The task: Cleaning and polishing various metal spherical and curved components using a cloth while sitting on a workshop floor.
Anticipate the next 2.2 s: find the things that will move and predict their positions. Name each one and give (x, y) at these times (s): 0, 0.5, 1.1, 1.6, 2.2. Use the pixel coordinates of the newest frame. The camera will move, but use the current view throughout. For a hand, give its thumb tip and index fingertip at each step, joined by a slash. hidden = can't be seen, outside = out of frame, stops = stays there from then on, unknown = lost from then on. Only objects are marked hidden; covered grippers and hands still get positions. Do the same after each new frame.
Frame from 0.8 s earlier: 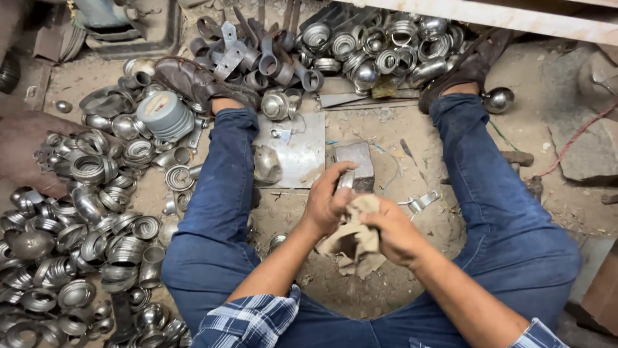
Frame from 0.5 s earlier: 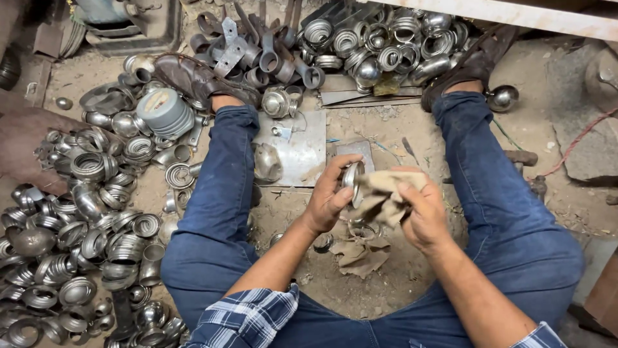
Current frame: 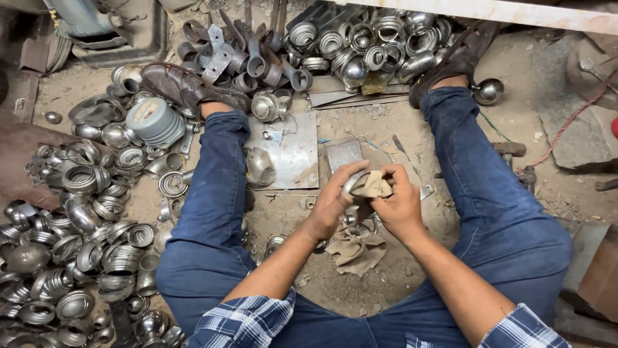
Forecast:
round steel ring cap: (354, 182) (348, 179) (337, 183) (337, 179) (336, 187)
beige polishing cloth: (373, 187) (370, 185) (344, 223) (350, 227) (337, 219)
left hand: (349, 198)/(366, 163) (353, 183)/(359, 161) (329, 177)/(345, 166) (339, 184)/(350, 170) (340, 183)/(350, 175)
right hand: (372, 191)/(381, 170) (378, 189)/(377, 178) (343, 224)/(338, 204) (349, 217)/(340, 210) (345, 229)/(336, 221)

